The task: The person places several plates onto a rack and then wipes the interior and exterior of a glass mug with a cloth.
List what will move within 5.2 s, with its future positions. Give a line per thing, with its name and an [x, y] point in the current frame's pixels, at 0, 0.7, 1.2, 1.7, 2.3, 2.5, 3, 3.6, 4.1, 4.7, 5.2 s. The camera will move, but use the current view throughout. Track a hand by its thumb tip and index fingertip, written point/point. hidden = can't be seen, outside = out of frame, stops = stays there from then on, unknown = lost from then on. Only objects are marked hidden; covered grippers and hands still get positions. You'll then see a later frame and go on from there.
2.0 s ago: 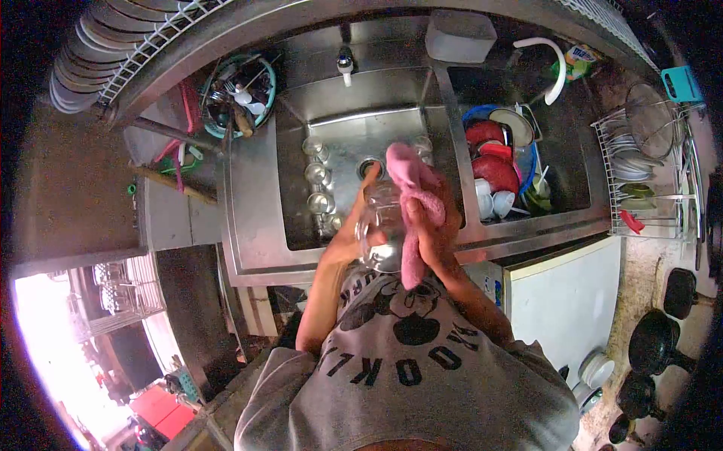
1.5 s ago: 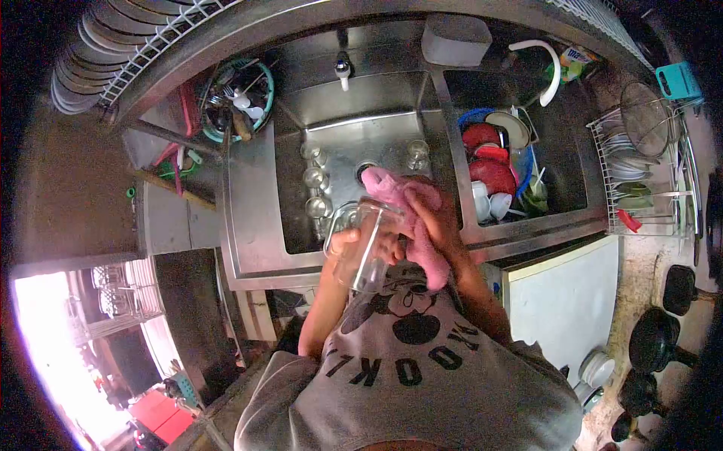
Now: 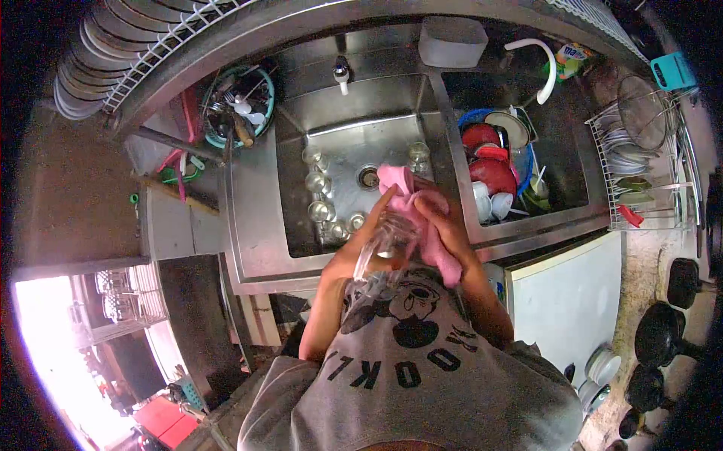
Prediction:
pink cloth: [420, 214] [400, 222] [398, 198] [396, 224] [386, 196] [392, 197] [501, 216] [493, 238] stops
clear glass mug: [385, 248] [362, 221] [375, 242] [365, 233] [381, 237] [383, 232] [382, 235] [359, 246] [319, 215] [224, 187] [224, 173]
left hand: [401, 270]/[394, 189] [363, 204]/[354, 180] [369, 222]/[372, 197] [333, 213]/[347, 181] [404, 244]/[347, 179] [410, 246]/[350, 178] [405, 224]/[370, 186] [363, 231]/[344, 199] [264, 253]/[259, 201] [227, 192]/[213, 173] [221, 184]/[212, 159]
right hand: [419, 201]/[410, 197] [392, 257]/[388, 227] [394, 222]/[390, 197] [394, 208]/[391, 199] [388, 230]/[391, 202] [393, 209]/[405, 199] [475, 226]/[495, 209] [402, 248]/[404, 221] [307, 245]/[320, 212] [260, 207]/[266, 172] [344, 213]/[359, 195]

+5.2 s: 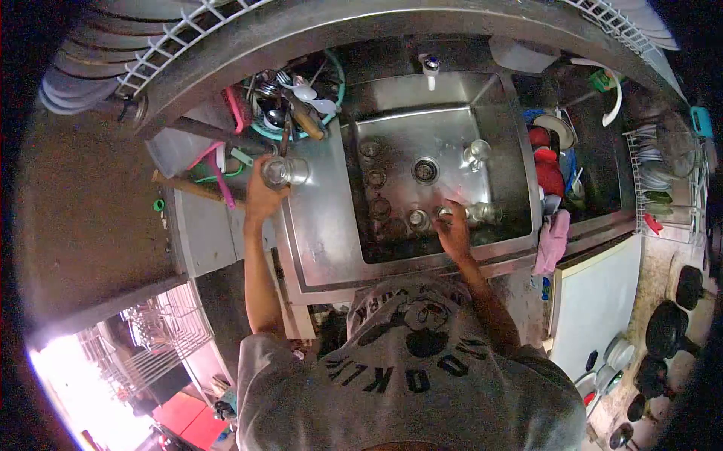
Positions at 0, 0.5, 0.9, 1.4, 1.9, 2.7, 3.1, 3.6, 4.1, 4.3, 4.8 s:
pink cloth: [551, 240] [551, 240] [551, 240] [551, 240] [551, 240] [554, 231] [509, 249] [475, 235] [483, 237] [483, 235] [468, 244]
clear glass mug: [444, 215] [444, 215] [444, 215] [448, 215] [445, 205] [425, 198] [436, 204] [434, 216] [449, 229] [448, 226] [454, 238]
left hand: [289, 188]/[274, 156] [286, 183]/[274, 154] [288, 178]/[272, 149] [384, 252]/[385, 237] [430, 238]/[428, 217] [486, 236]/[461, 191] [460, 210]/[470, 192] [462, 232]/[465, 197] [492, 259]/[482, 204] [499, 263]/[479, 202] [503, 273]/[483, 205]
right hand: [432, 219]/[446, 200] [466, 212]/[469, 196] [443, 212]/[442, 189] [454, 235]/[454, 214] [473, 235]/[481, 201] [550, 234]/[567, 224] [534, 271]/[542, 237] [501, 272]/[504, 250] [501, 268]/[518, 237] [515, 259]/[527, 234] [502, 267]/[510, 254]

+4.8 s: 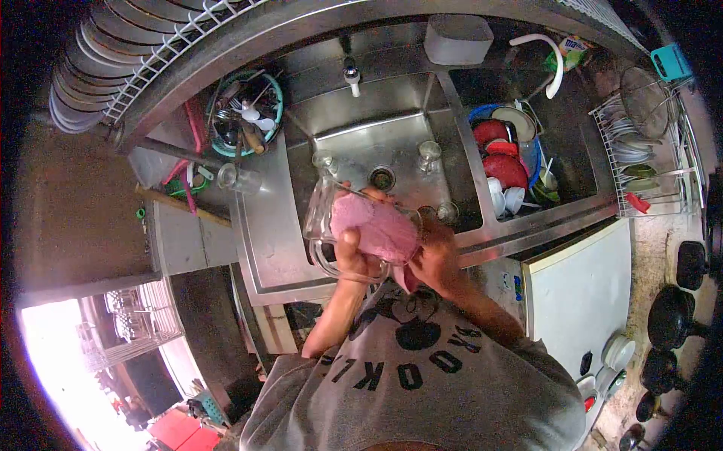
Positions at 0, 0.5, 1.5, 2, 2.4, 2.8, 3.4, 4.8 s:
pink cloth: [378, 231] [394, 252] [406, 229] [471, 206] [414, 239] [450, 216] [421, 214] [443, 206]
clear glass mug: [356, 223] [335, 223] [383, 274] [388, 271] [387, 276] [381, 238] [384, 215] [401, 199]
left hand: [343, 233]/[346, 178] [288, 230]/[321, 175] [356, 245]/[406, 220] [351, 246]/[414, 233] [366, 244]/[402, 204] [364, 223]/[395, 198] [382, 237]/[367, 184] [408, 224]/[430, 216]
right hand: [400, 246]/[406, 232] [403, 256]/[397, 236] [390, 241]/[381, 194] [503, 169]/[464, 176] [398, 257]/[407, 213] [457, 203]/[452, 168] [424, 191]/[421, 173] [450, 187]/[459, 175]

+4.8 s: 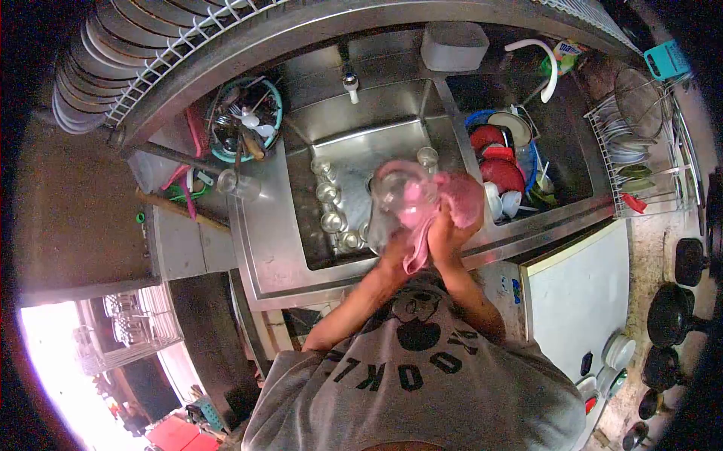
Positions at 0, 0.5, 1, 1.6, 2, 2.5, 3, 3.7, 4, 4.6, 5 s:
pink cloth: [441, 209] [430, 227] [415, 207] [355, 228] [413, 311] [354, 225] [404, 306] [401, 175] [402, 202] [391, 243] [439, 236]
clear glass mug: [400, 203] [421, 219] [380, 227] [363, 223] [350, 220] [332, 203] [339, 216] [378, 249] [369, 253] [342, 209] [354, 228]
left hand: [407, 227]/[428, 219] [371, 192]/[407, 187] [341, 199]/[388, 185] [332, 197]/[366, 176] [307, 203]/[359, 177] [308, 214]/[342, 182] [285, 212]/[324, 174] [359, 265]/[380, 217] [342, 259]/[384, 213] [343, 237]/[341, 179] [324, 229]/[349, 175]
right hand: [448, 189]/[456, 178] [449, 175]/[436, 170] [415, 200]/[428, 166] [361, 279]/[335, 252] [374, 260]/[364, 219] [352, 266]/[331, 222] [395, 329]/[376, 308] [395, 176]/[398, 142] [398, 197]/[403, 164] [390, 294]/[375, 237] [404, 273]/[387, 227]

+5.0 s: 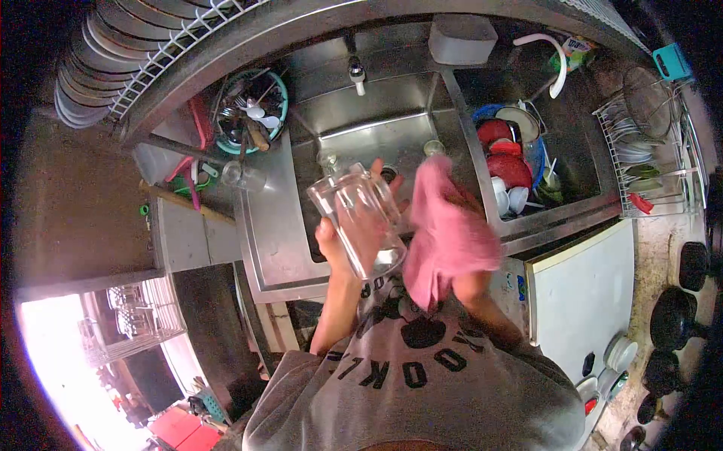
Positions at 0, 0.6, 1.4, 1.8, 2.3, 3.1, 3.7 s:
pink cloth: [445, 231] [422, 232] [398, 218] [444, 206] [428, 204] [411, 247] [417, 260]
clear glass mug: [358, 221] [387, 224] [386, 226] [386, 226] [389, 220] [366, 203] [340, 204]
left hand: [328, 222]/[354, 167] [407, 258]/[387, 187] [413, 241]/[364, 176] [395, 232]/[351, 171] [382, 213]/[371, 171] [306, 204]/[339, 159] [268, 217]/[305, 159]
right hand: [409, 268]/[392, 221] [422, 230]/[407, 194] [382, 239]/[381, 199] [438, 196]/[434, 184] [413, 194]/[418, 175] [439, 273]/[433, 244] [422, 262]/[418, 242]

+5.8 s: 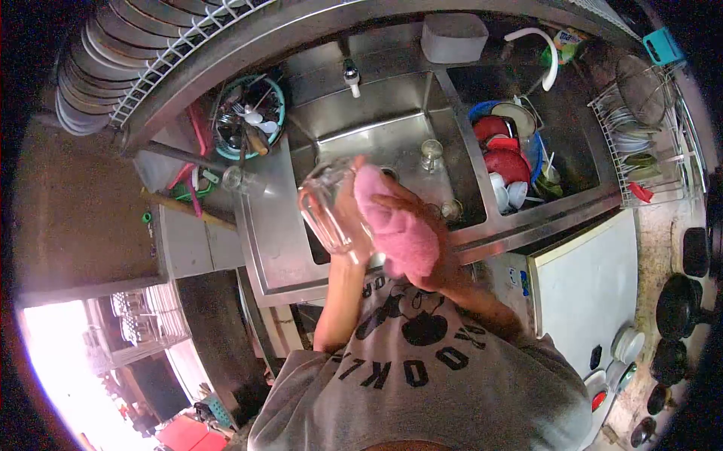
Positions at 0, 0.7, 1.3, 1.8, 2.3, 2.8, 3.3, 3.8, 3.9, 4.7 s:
pink cloth: [398, 225] [386, 263] [390, 234] [409, 276] [417, 238] [388, 269] [420, 213] [401, 256] [403, 265] [430, 222]
clear glass mug: [337, 210] [328, 193] [340, 207] [333, 219] [333, 211] [329, 197] [341, 195] [344, 207] [336, 206] [398, 245]
left hand: [312, 198]/[349, 161] [281, 209]/[301, 169] [298, 211]/[328, 175] [286, 225]/[316, 162] [280, 210]/[337, 160] [282, 202]/[318, 161] [302, 191]/[339, 169] [308, 212]/[348, 180] [294, 209]/[332, 174] [378, 216]/[405, 204]
right hand: [370, 234]/[366, 193] [376, 277]/[372, 257] [386, 257]/[370, 228] [412, 244]/[389, 227] [401, 224]/[392, 201] [389, 287]/[373, 264] [390, 251]/[377, 226] [399, 258]/[379, 230] [413, 254]/[402, 237] [415, 233]/[405, 191]

